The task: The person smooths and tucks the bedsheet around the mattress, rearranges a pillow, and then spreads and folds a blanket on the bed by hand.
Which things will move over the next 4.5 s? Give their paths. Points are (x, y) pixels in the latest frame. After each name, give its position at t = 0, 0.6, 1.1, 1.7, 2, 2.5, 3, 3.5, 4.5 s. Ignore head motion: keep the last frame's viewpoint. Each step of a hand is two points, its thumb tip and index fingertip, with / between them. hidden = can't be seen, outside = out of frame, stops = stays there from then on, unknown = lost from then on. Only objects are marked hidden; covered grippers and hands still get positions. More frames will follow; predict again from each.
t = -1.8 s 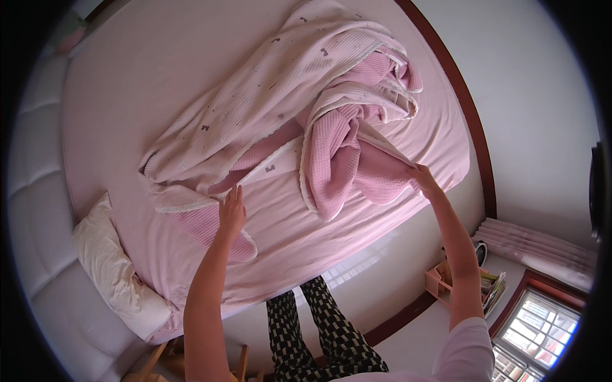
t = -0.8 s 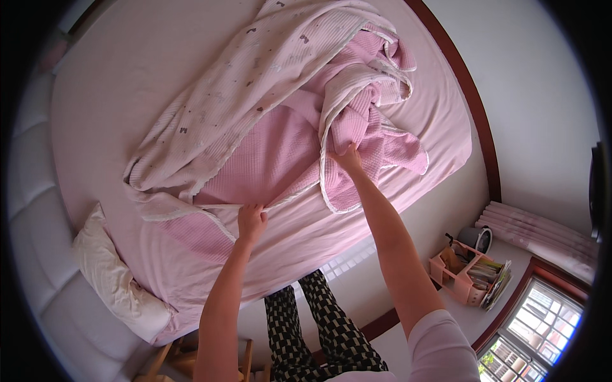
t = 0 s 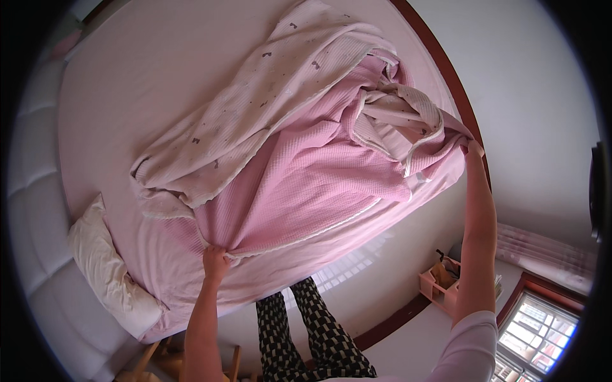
pink blanket with patterned reverse: (296, 143) (270, 149) (255, 166) (216, 174) (171, 200) (126, 210) (156, 198) (193, 181) (201, 186)
left hand: (226, 255)/(225, 255) (262, 268)/(262, 264) (271, 281)/(273, 277) (204, 294)/(207, 292) (142, 292)/(143, 291) (70, 266)/(69, 263) (133, 270)/(126, 259) (193, 284)/(195, 289) (203, 283)/(221, 270)
right hand: (467, 139)/(467, 136) (264, 174)/(253, 151) (216, 191)/(218, 180) (156, 101)/(164, 99) (129, 72)/(134, 77) (94, 58)/(98, 60) (148, 123)/(152, 119) (272, 187)/(280, 191) (245, 324)/(249, 332)

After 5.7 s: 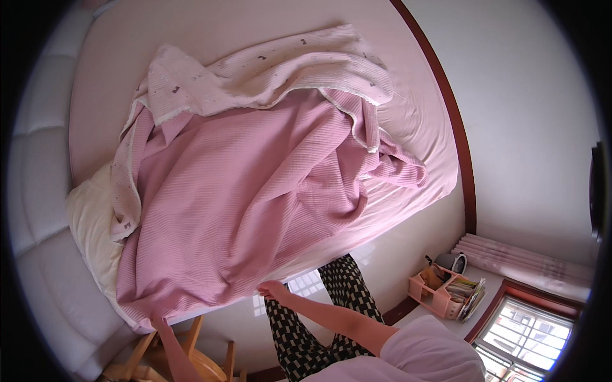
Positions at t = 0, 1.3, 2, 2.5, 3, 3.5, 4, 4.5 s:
pink blanket with patterned reverse: (253, 167) (306, 150) (357, 165) (377, 154) (371, 150) (369, 144) (376, 143) (368, 140)
left hand: (153, 308)/(153, 306) (314, 223)/(311, 223) (347, 244)/(342, 244) (353, 233)/(347, 233) (393, 181)/(380, 179) (397, 159)/(392, 159) (435, 165)/(431, 162) (411, 188)/(404, 185)
right hand: (263, 282)/(261, 284) (431, 155)/(429, 155) (492, 158)/(491, 158) (466, 158)/(465, 158) (446, 155)/(448, 147) (425, 158)/(422, 153) (437, 131)/(432, 134) (477, 64)/(473, 64)

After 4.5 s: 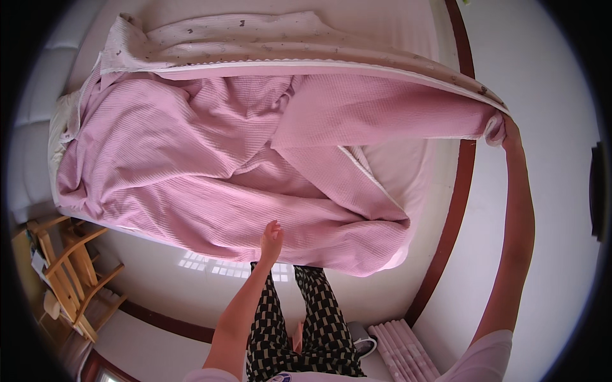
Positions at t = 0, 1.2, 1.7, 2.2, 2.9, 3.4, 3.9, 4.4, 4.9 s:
pink blanket with patterned reverse: (249, 143) (293, 217) (356, 199) (412, 185) (421, 116) (403, 56) (407, 21) (384, 17) (371, 20)
left hand: (283, 230)/(279, 222) (371, 263)/(363, 255) (416, 213)/(418, 206) (465, 177)/(463, 176) (464, 114)/(461, 109) (447, 76)/(444, 77) (452, 44)/(448, 43) (452, 33)/(446, 33) (446, 35)/(442, 40)
right hand: (500, 109)/(494, 107) (455, 204)/(450, 193) (448, 196)/(440, 191) (477, 169)/(466, 167) (495, 87)/(487, 86) (498, 30)/(495, 32) outside outside outside

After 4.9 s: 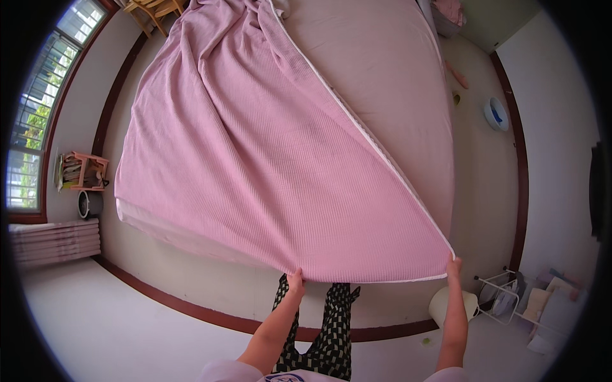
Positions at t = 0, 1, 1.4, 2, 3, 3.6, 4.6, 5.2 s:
pink blanket with patterned reverse: (268, 158) (292, 167) (299, 173) (297, 161) (205, 151) (152, 152) (124, 157) (126, 163)
left hand: (299, 267)/(297, 265) (358, 273)/(356, 273) (360, 277)/(358, 278) (361, 273)/(360, 274) (301, 246)/(301, 247) (186, 225)/(191, 226) (125, 215)/(126, 213) (131, 213)/(135, 212)
right hand: (449, 251)/(449, 258) (479, 240)/(480, 243) (472, 249)/(473, 254) (447, 247)/(449, 251) (292, 266)/(294, 260) (204, 208)/(191, 197) (121, 182)/(119, 181) (131, 184)/(129, 181)

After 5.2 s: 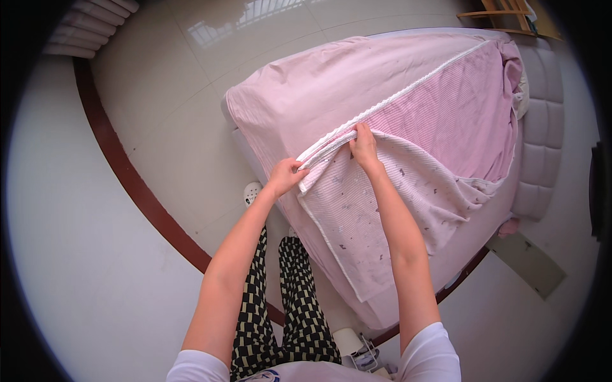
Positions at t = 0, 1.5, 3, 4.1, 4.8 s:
pink blanket with patterned reverse: (416, 158) (430, 157) (434, 144) (444, 154) (445, 141)
left hand: (308, 173)/(304, 168) (276, 147)/(278, 145) (384, 41)/(379, 44) (454, 171)/(444, 175) (455, 72)/(448, 72)
right hand: (353, 138)/(354, 129) (321, 140)/(327, 135) (383, 154)/(384, 152) (393, 148)/(387, 148) (377, 136)/(369, 139)

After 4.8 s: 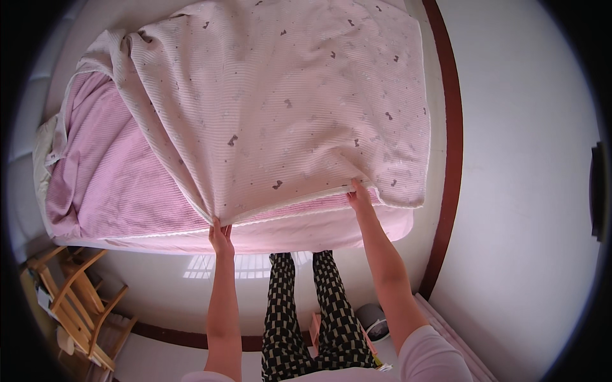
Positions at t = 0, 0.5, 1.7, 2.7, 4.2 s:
pink blanket with patterned reverse: (249, 124) (261, 132) (151, 146) (102, 158) (54, 148)
left hand: (214, 219)/(217, 215) (209, 216)/(211, 215) (183, 243)/(188, 238) (76, 221)/(76, 218) (40, 196)/(39, 192)
right hand: (352, 178)/(354, 177) (342, 201)/(344, 199) (205, 211)/(211, 207) (140, 208)/(144, 204) (69, 125)/(81, 127)

